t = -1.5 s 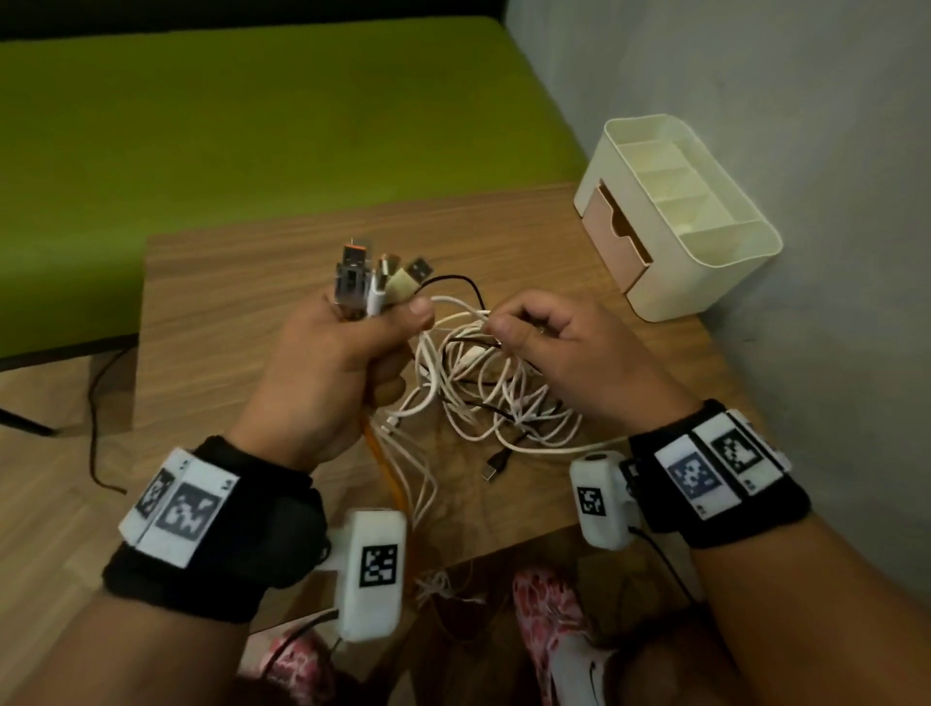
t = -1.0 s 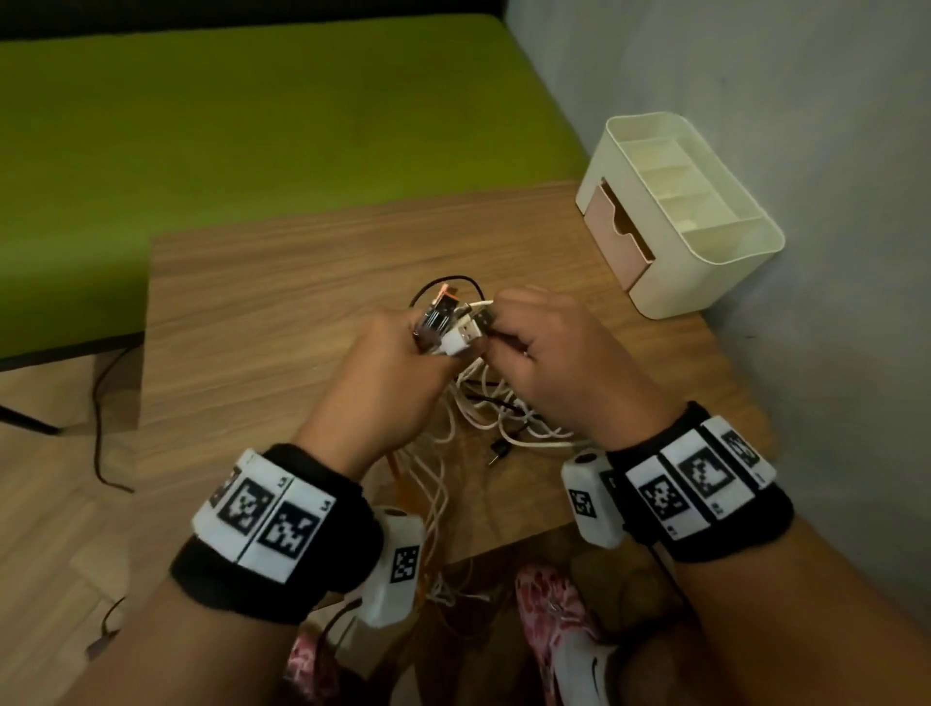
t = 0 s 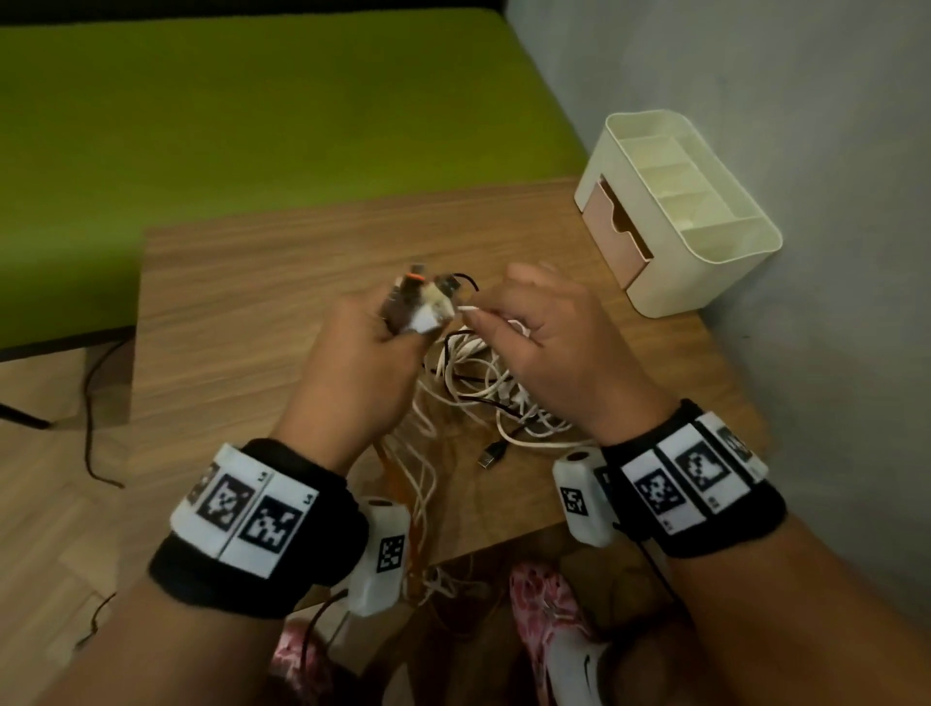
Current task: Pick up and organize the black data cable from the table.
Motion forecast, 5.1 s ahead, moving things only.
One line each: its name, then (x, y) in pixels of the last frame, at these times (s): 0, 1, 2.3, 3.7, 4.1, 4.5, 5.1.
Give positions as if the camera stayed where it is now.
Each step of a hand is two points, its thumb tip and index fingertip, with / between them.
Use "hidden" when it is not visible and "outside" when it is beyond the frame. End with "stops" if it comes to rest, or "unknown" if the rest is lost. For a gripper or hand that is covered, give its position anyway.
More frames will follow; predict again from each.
bundle of white and orange USB cables: (407, 378) (386, 353) (397, 365) (474, 431) (433, 400) (414, 445) (454, 422)
tangled white cable: (487, 378) (487, 378) (487, 378) (487, 378) (487, 378) (487, 378) (541, 390)
left hand: (444, 305)/(461, 310) (422, 267)/(440, 300) (437, 273)/(437, 312) (533, 379)/(548, 381) (464, 311)/(469, 349) (418, 311)/(438, 365) (467, 327)/(474, 357)
right hand: (473, 308)/(464, 303) (468, 301)/(466, 330) (550, 446)/(553, 448) (484, 347)/(476, 307) (439, 391)/(472, 289) (440, 502)/(412, 463) (545, 348)/(550, 341)

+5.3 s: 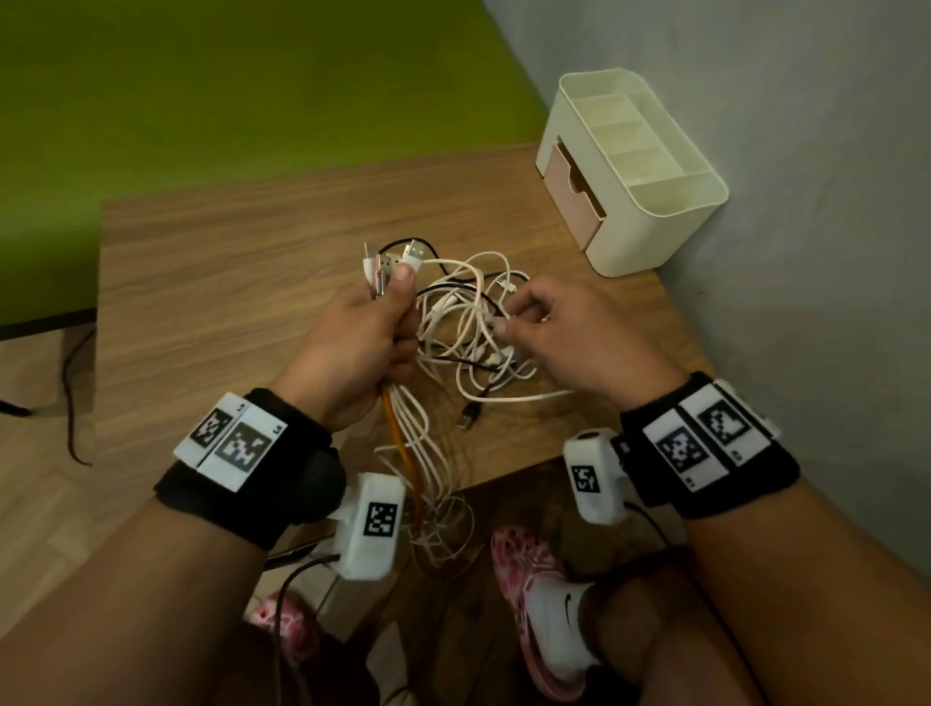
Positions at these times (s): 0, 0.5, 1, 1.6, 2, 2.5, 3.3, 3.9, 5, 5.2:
bundle of white and orange USB cables: (396, 371) (381, 366) (377, 368) (387, 359) (391, 363) (392, 346) (395, 338) (356, 311) (382, 357) (331, 341)
black data cable: (458, 342) (458, 342) (443, 355) (433, 329) (440, 318) (458, 302) (434, 311) (399, 301) (449, 284) (428, 260)
tangled white cable: (474, 323) (441, 260) stops
left hand: (410, 261)/(403, 303) (375, 278)/(413, 295) (376, 277)/(407, 300) (400, 283)/(401, 287) (427, 318)/(415, 291) (448, 307)/(436, 272) (416, 248)/(415, 275) (337, 207)/(368, 251) (448, 317)/(427, 319) (390, 284)/(375, 286)
right hand: (491, 320)/(496, 312) (521, 284)/(528, 289) (449, 418)/(419, 392) (445, 399)/(435, 392) (449, 383)/(444, 385) (465, 279)/(458, 263) (459, 281)/(439, 314) (407, 326)/(408, 326) (458, 302)/(463, 287) (461, 300)/(462, 294)

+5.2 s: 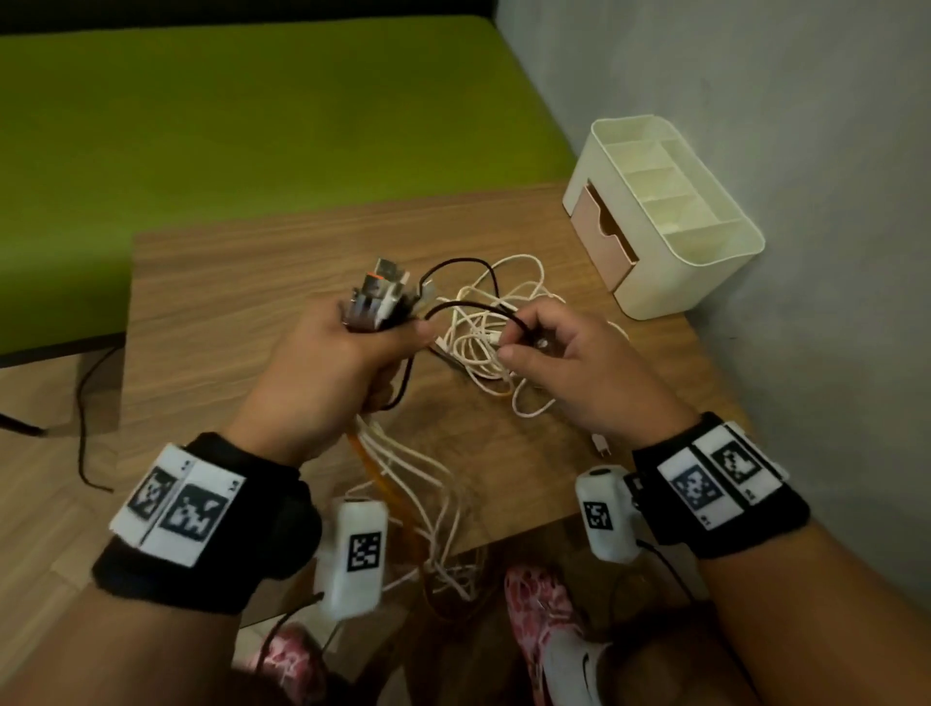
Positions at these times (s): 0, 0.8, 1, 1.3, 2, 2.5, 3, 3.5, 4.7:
bundle of white and orange USB cables: (370, 393) (396, 400) (342, 376) (365, 381) (345, 379) (399, 421) (331, 378) (322, 370) (274, 376)
black data cable: (465, 307) (462, 332) (430, 308) (443, 328) (428, 314) (457, 377) (412, 355) (419, 303) (412, 256)
tangled white cable: (487, 338) (487, 338) (487, 338) (487, 338) (487, 338) (487, 338) (449, 391) (472, 396) (467, 382)
left hand: (432, 336)/(415, 337) (459, 325)/(440, 337) (381, 291)/(371, 318) (402, 300)/(404, 298) (392, 291)/(380, 318) (452, 351)/(431, 374) (372, 286)/(372, 318) (350, 274)/(348, 308) (305, 267)/(304, 296)
right hand: (499, 349)/(499, 343) (483, 337)/(474, 350) (474, 347)/(459, 354) (488, 345)/(473, 339) (483, 335)/(465, 325) (476, 336)/(462, 331) (497, 315)/(497, 303) (467, 321)/(463, 326) (466, 310)/(461, 305)

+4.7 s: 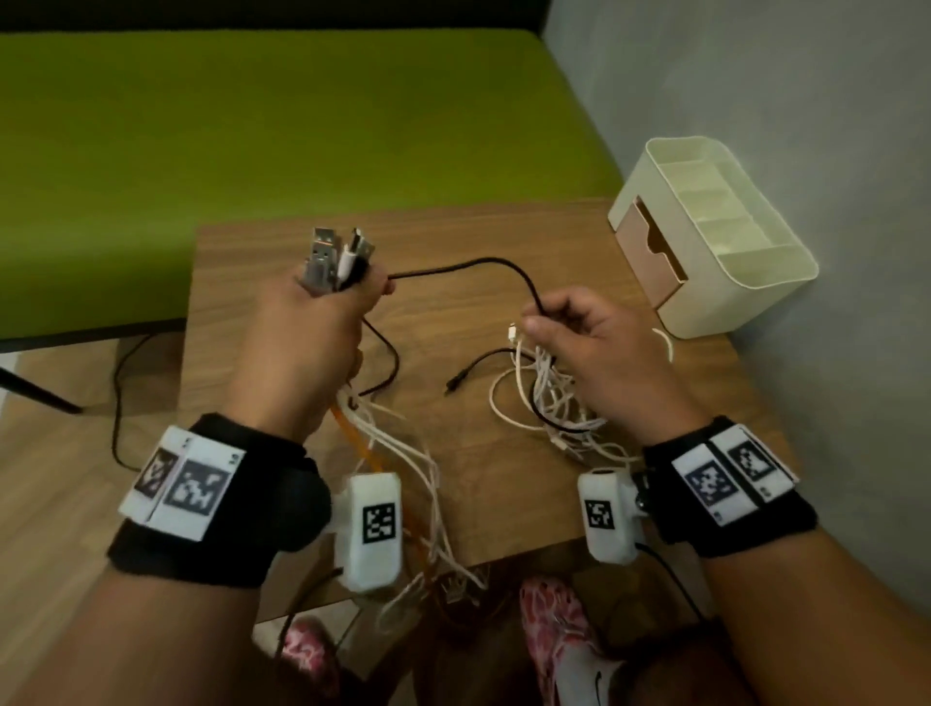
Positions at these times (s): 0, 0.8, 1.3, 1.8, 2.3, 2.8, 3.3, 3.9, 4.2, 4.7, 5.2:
bundle of white and orange USB cables: (343, 371) (428, 384) (379, 392) (439, 391) (440, 410) (417, 402) (407, 398) (358, 371) (379, 398) (436, 405) (402, 388)
black data cable: (480, 263) (505, 349) (479, 305) (513, 337) (487, 359) (500, 339) (497, 328) (462, 308) (462, 330) (471, 377) (477, 326)
tangled white cable: (548, 390) (536, 399) (543, 376) (545, 420) (512, 417) (549, 413) stops
left hand: (378, 269)/(377, 296) (502, 324)/(484, 353) (430, 302)/(435, 327) (447, 317)/(478, 244) (468, 336)/(469, 358) (477, 337)/(473, 363) (461, 323)/(460, 353) (397, 281)/(405, 309) (417, 310)/(396, 347) (503, 334)/(484, 363) (460, 262)/(437, 327)
right hand: (525, 319)/(520, 314) (501, 335)/(502, 320) (529, 315)/(527, 300) (516, 333)/(512, 323) (497, 330)/(494, 329) (544, 314)/(539, 313) (536, 326)/(522, 286) (535, 321)/(533, 333) (529, 319)/(520, 328) (510, 324)/(505, 329) (517, 320)/(508, 334)

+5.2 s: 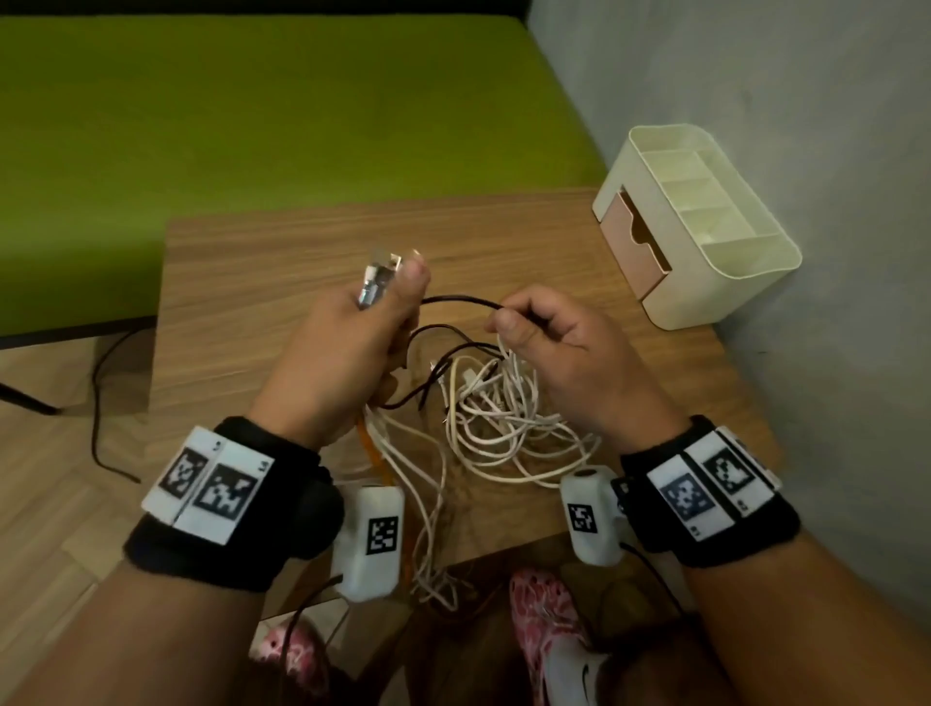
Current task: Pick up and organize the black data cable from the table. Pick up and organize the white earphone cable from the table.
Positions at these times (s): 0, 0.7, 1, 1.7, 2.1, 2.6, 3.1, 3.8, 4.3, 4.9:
bundle of white and orange USB cables: (375, 386) (383, 362) (352, 392) (348, 370) (389, 372) hidden hidden outside outside outside
black data cable: (454, 320) (457, 312) (439, 319) (451, 288) (486, 292) outside hidden hidden hidden hidden
left hand: (432, 253)/(413, 321) (426, 266)/(423, 288) (392, 303)/(400, 321) (394, 272)/(401, 298) (444, 269)/(453, 288) unknown
right hand: (496, 313)/(487, 328) (481, 328)/(480, 354) (504, 315)/(496, 324) (521, 292)/(523, 310) (561, 286)/(554, 283) outside outside outside unknown

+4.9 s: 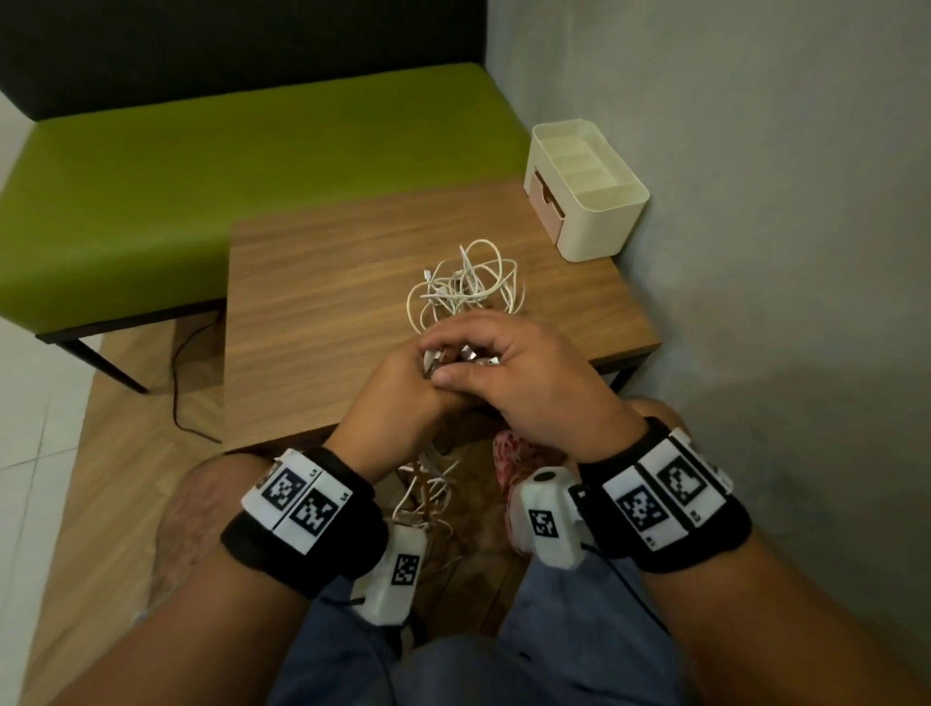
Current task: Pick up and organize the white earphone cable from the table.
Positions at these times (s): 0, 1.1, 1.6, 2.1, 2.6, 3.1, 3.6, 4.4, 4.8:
bundle of white and orange USB cables: (436, 415) (432, 366) (394, 304) (404, 295) (402, 287) (407, 289) (411, 283) (405, 271) (399, 271)
black data cable: hidden hidden (424, 372) (431, 366) (423, 319) (416, 274) (409, 232) (436, 350) (433, 343)
tangled white cable: (468, 287) (468, 287) (468, 287) (471, 300) (469, 282) (488, 301) (460, 265) (435, 293) (437, 265)
left hand: (485, 392)/(485, 347) (471, 312)/(472, 337) (419, 254)/(406, 263) (415, 234)/(413, 267) (394, 227)/(415, 257) (405, 229)/(423, 256) (397, 221)/(415, 248) (400, 215)/(425, 259) (389, 213)/(402, 247)
right hand: (440, 372)/(421, 336) (468, 299)/(461, 237) (458, 237)/(455, 235) (466, 252)/(465, 243) (506, 213)/(499, 200) (508, 265)/(513, 265) (478, 203)/(476, 197) (418, 263)/(416, 258) (439, 229)/(440, 226)

